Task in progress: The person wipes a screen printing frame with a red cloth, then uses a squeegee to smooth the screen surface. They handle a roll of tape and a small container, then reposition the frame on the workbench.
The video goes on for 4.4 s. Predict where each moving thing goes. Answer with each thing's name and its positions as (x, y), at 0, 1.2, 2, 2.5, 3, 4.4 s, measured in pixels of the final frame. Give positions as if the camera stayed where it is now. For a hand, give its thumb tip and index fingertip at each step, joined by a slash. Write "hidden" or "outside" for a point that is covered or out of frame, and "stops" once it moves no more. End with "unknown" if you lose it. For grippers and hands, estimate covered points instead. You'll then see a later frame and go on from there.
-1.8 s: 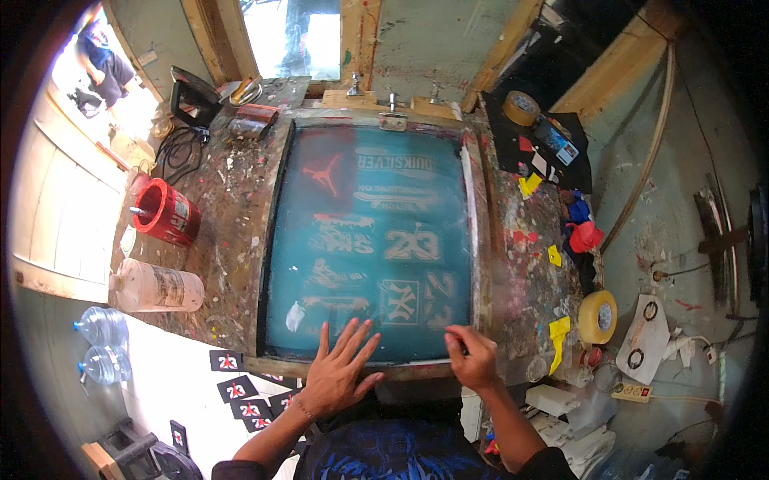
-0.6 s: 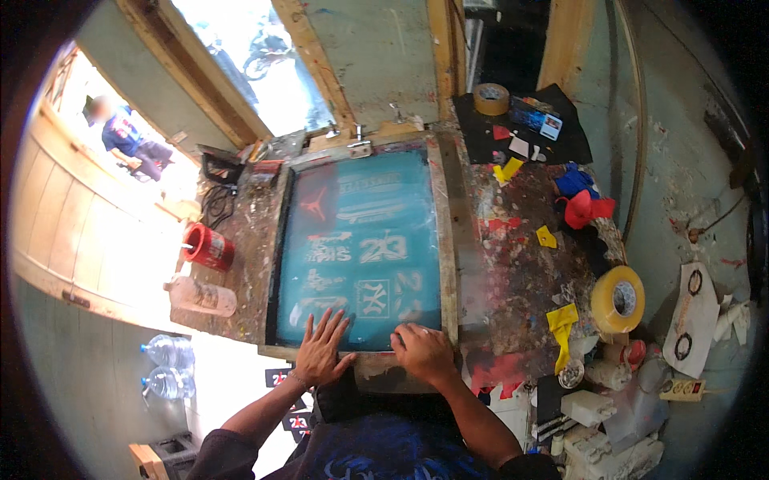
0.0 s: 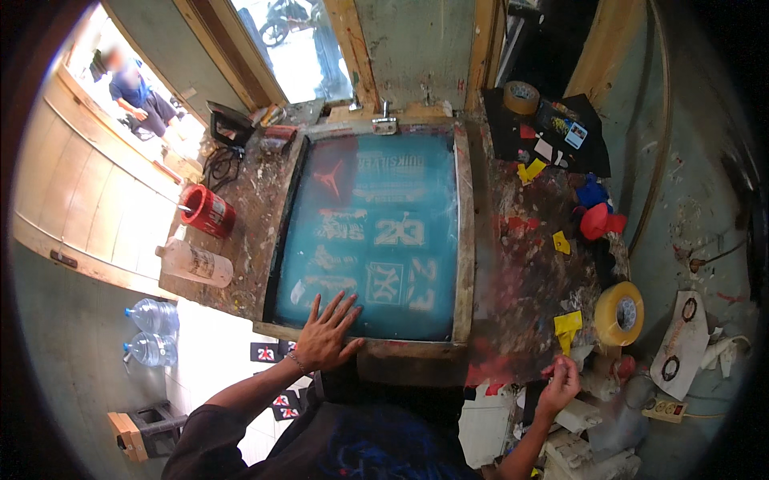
left hand: (361, 341)/(357, 305) (363, 359)/(355, 324) (364, 360)/(357, 323) unknown
right hand: (559, 359)/(555, 354) (452, 314)/(477, 283) (421, 303)/(443, 275) (447, 312)/(446, 286) (439, 328)/(440, 302) (426, 328)/(440, 306)

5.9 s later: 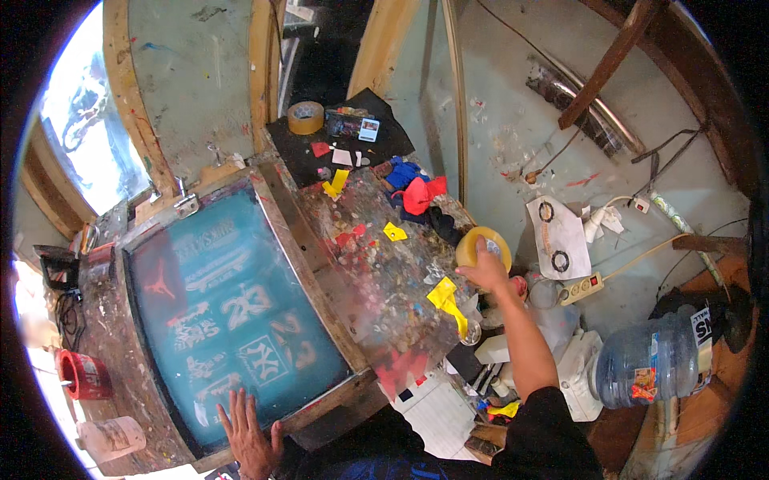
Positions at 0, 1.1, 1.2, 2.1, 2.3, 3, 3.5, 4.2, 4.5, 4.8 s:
roll of clear yellowish packing tape: (483, 250) (381, 358) (381, 362) (373, 462) (374, 459) (417, 436) (415, 443) (428, 415) (472, 271) (492, 258)
strip of clear tape: hidden hidden hidden hidden hidden (176, 421) hidden hidden hidden (71, 393)
left hand: (272, 425)/(251, 397) (349, 378)/(351, 367) (349, 379)/(350, 369) (352, 456)/(347, 447) (350, 453)/(346, 445) (149, 401)/(150, 410) unknown
right hand: (463, 270)/(483, 236) (390, 404)/(388, 355) (390, 407)/(388, 358) outside/(361, 439) outside/(365, 437) (419, 460)/(403, 417) (430, 476)/(399, 465) (460, 469)/(434, 470) (456, 280)/(453, 271) (464, 271)/(472, 241)

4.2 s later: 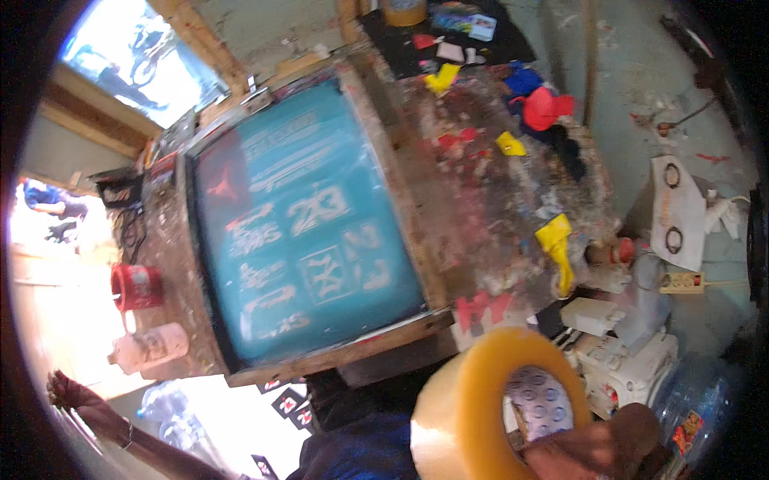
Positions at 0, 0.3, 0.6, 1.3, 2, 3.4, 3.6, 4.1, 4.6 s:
roll of clear yellowish packing tape: (499, 408) (597, 218) (614, 210) stops
strip of clear tape: (82, 430) (84, 383) (103, 311) (198, 277) (321, 240) (357, 294) (361, 302) (353, 306) (352, 291)
left hand: (74, 391)/(68, 383) (69, 329)/(63, 308) (78, 272)/(78, 251) (77, 234)/(81, 203) (275, 148)/(266, 138) (347, 238)/(297, 180) (361, 279)/(317, 216) (370, 300)/(339, 237) (373, 325)/(354, 262)
right hand: outside (578, 224)/(575, 211) (581, 213)/(598, 181) outside/(535, 470) (379, 422)/(368, 360) (371, 424)/(373, 358) (370, 422)/(373, 354) (366, 415)/(373, 349) (350, 423)/(344, 378)

